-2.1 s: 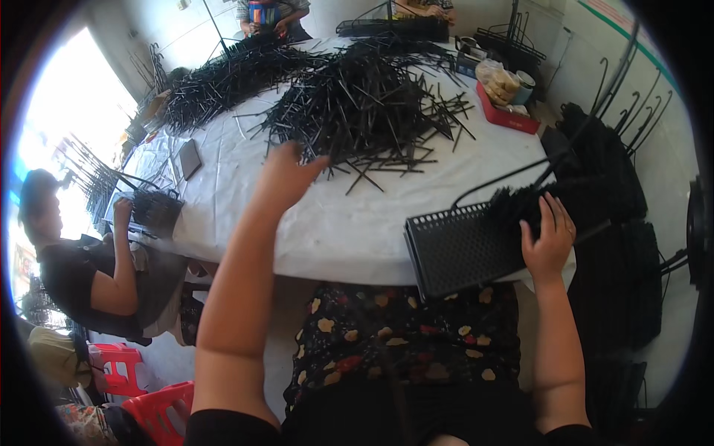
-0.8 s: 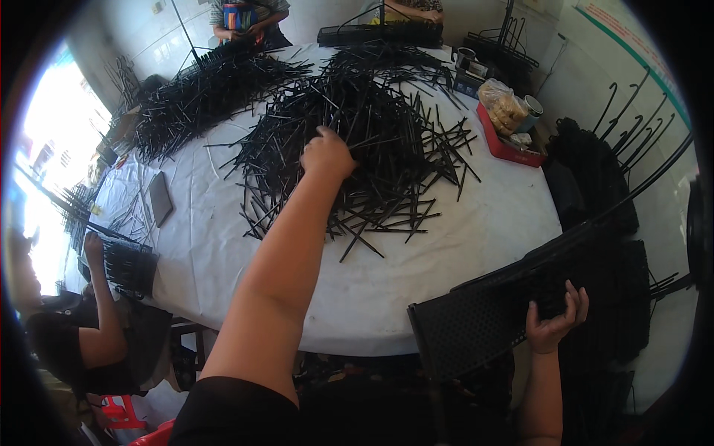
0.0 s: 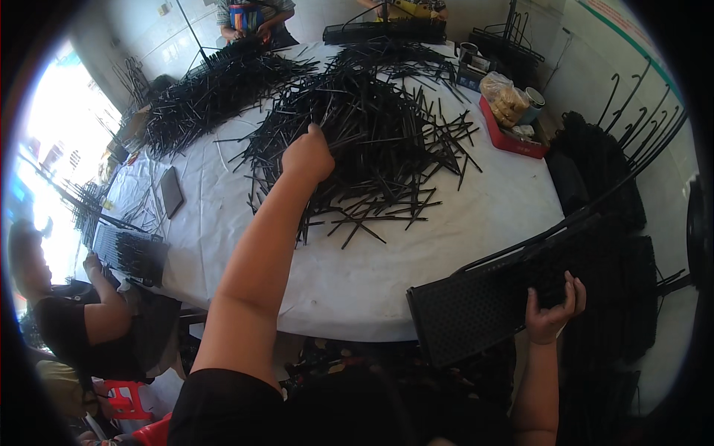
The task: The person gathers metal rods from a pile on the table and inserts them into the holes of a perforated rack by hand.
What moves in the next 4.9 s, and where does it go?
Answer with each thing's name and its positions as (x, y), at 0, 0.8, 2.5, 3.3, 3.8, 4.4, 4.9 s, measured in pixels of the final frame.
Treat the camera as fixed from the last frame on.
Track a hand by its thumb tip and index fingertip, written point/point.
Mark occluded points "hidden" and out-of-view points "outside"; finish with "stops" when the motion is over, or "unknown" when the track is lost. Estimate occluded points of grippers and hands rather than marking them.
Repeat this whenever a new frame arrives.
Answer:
bundle of black metal rods: (318, 125) (248, 148) (206, 193) (272, 185) (283, 204) (269, 195) (259, 191)
left hand: (321, 154)/(313, 140) (244, 134)/(253, 130) (211, 205)/(204, 203) (282, 185)/(269, 194) (308, 221)/(263, 182) (255, 212)/(245, 166) (247, 202)/(244, 189)

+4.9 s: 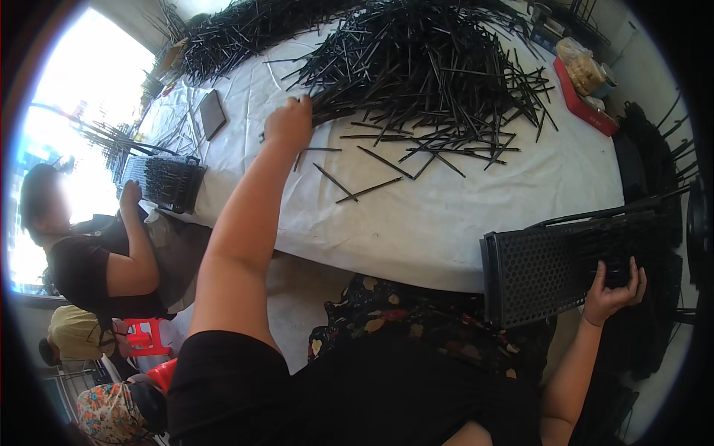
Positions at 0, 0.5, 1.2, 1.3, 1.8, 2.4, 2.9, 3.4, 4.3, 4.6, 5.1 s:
bundle of black metal rods: (319, 109) (285, 63) (323, 94) (336, 91) (390, 124) (484, 357) (486, 370) (507, 355) (512, 358) (514, 367) (500, 362)
left hand: (304, 119)/(301, 106) (277, 87)/(270, 80) (333, 110)/(314, 100) (352, 108)/(340, 100) (412, 120)/(406, 121) (467, 394)/(479, 380) (475, 403)/(496, 379) (485, 392)/(497, 374) (486, 394)/(498, 369) (472, 407)/(482, 387) (498, 389)/(506, 349)
right hand: (608, 258)/(636, 265) (606, 258)/(631, 259) (610, 261)/(632, 261) (606, 257)/(628, 257) (603, 267)/(636, 270) (501, 328)/(495, 312) (521, 324)/(492, 344) (554, 307)/(533, 324) (586, 306)/(561, 330) (622, 296)/(604, 321) (533, 343)/(523, 328)

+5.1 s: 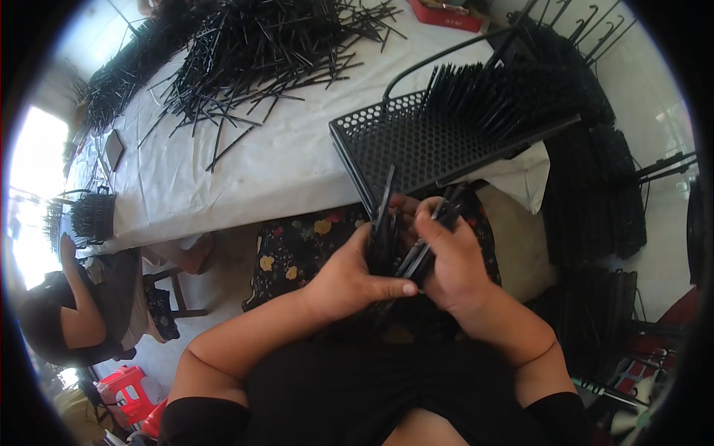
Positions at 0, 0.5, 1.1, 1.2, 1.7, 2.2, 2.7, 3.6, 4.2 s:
bundle of black metal rods: (399, 251) (407, 229) (387, 237) (336, 200) (257, 137) (379, 198) (393, 206) (388, 209) (379, 212)
left hand: (414, 284)/(405, 237) (431, 286)/(422, 222) (406, 292)/(404, 264) (369, 245)/(362, 220) (244, 157)/(240, 153) (422, 235)/(422, 224) (418, 239)/(423, 229) (410, 245)/(415, 231) (394, 247)/(410, 225)
right hand: (426, 209)/(410, 203) (390, 210)/(414, 121) (387, 208)/(405, 191) (437, 178)/(464, 143) (528, 172)/(549, 153) (438, 219)/(437, 192) (419, 213)/(411, 210) (408, 216)/(403, 215) (411, 214)/(403, 209)

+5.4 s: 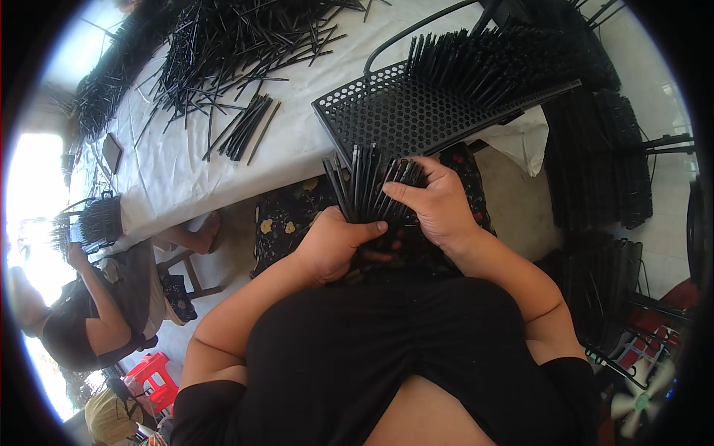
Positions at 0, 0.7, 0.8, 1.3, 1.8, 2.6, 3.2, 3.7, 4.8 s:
bundle of black metal rods: (357, 190) (359, 187) (360, 185) (346, 179) stops
small bunch of black metal rods: (398, 187) (403, 192) (404, 195) (466, 140) (507, 101) (529, 94) (507, 105) (504, 98) (506, 104)
left hand: (384, 226)/(393, 215) (385, 219)/(395, 214) (385, 219)/(395, 212) (369, 207)/(379, 208) stops
right hand: (388, 187)/(384, 168) (408, 175)/(398, 162) (412, 174)/(402, 163) (490, 116)/(480, 105) (533, 99)/(533, 86) (565, 97)/(562, 81) (529, 104)/(530, 90) (522, 93)/(520, 81) (529, 103)/(527, 90)

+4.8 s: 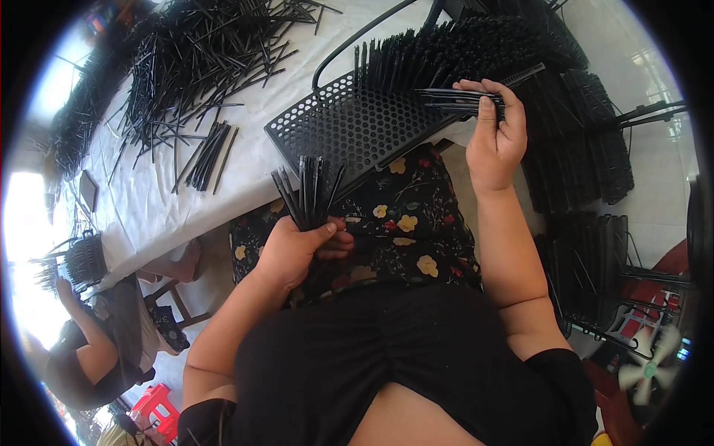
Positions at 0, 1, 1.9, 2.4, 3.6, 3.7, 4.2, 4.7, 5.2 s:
small bunch of black metal rods: (460, 100) (449, 97) (431, 83) (432, 83) hidden hidden hidden hidden hidden
single black metal rod: hidden hidden hidden hidden (336, 185) (347, 184) (359, 178) (426, 74) (413, 79)
left hand: (332, 224)/(340, 224) (331, 223)/(340, 223) (335, 223)/(342, 224) (335, 223)/(343, 225) (336, 222)/(346, 225) (346, 219)/(358, 223) (345, 210)/(362, 212) (345, 214)/(358, 211) (345, 218)/(357, 218)
right hand: (484, 96)/(481, 82) (469, 85)/(469, 73) (440, 63)/(437, 50) (454, 79)/(447, 61) (408, 86)/(415, 75) (356, 167)/(358, 131) (363, 171)/(359, 126) (423, 57)/(426, 30) (410, 61)/(408, 49)

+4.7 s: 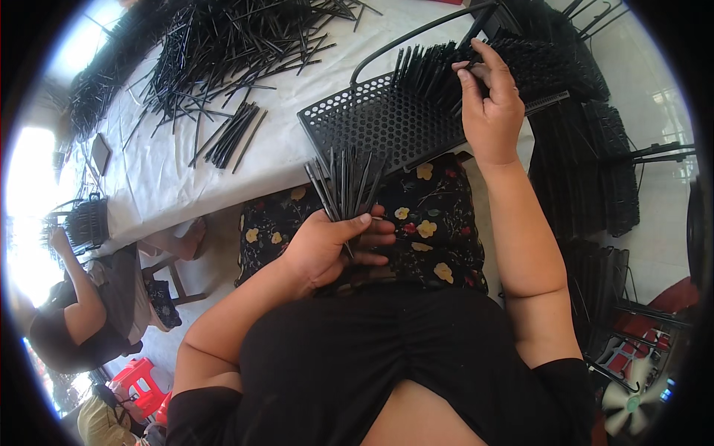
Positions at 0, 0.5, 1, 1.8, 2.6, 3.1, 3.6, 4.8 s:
bundle of black metal rods: (346, 190) (346, 188) (359, 185) (340, 187) (358, 190) (362, 206) (359, 207) (359, 216)
left hand: (367, 210)/(379, 209) (365, 214)/(376, 216) (377, 218)/(382, 221) (358, 216)/(367, 220) (377, 217)/(387, 218) (370, 227)/(391, 222) (365, 224)/(386, 224) (366, 249)/(378, 240)
right hand: (462, 70)/(469, 45) (450, 72)/(449, 60) (307, 289)/(281, 268) (362, 349)/(352, 318) (388, 186)/(382, 197) (386, 188)/(381, 188) (375, 199)/(373, 194) (369, 203)/(361, 180)

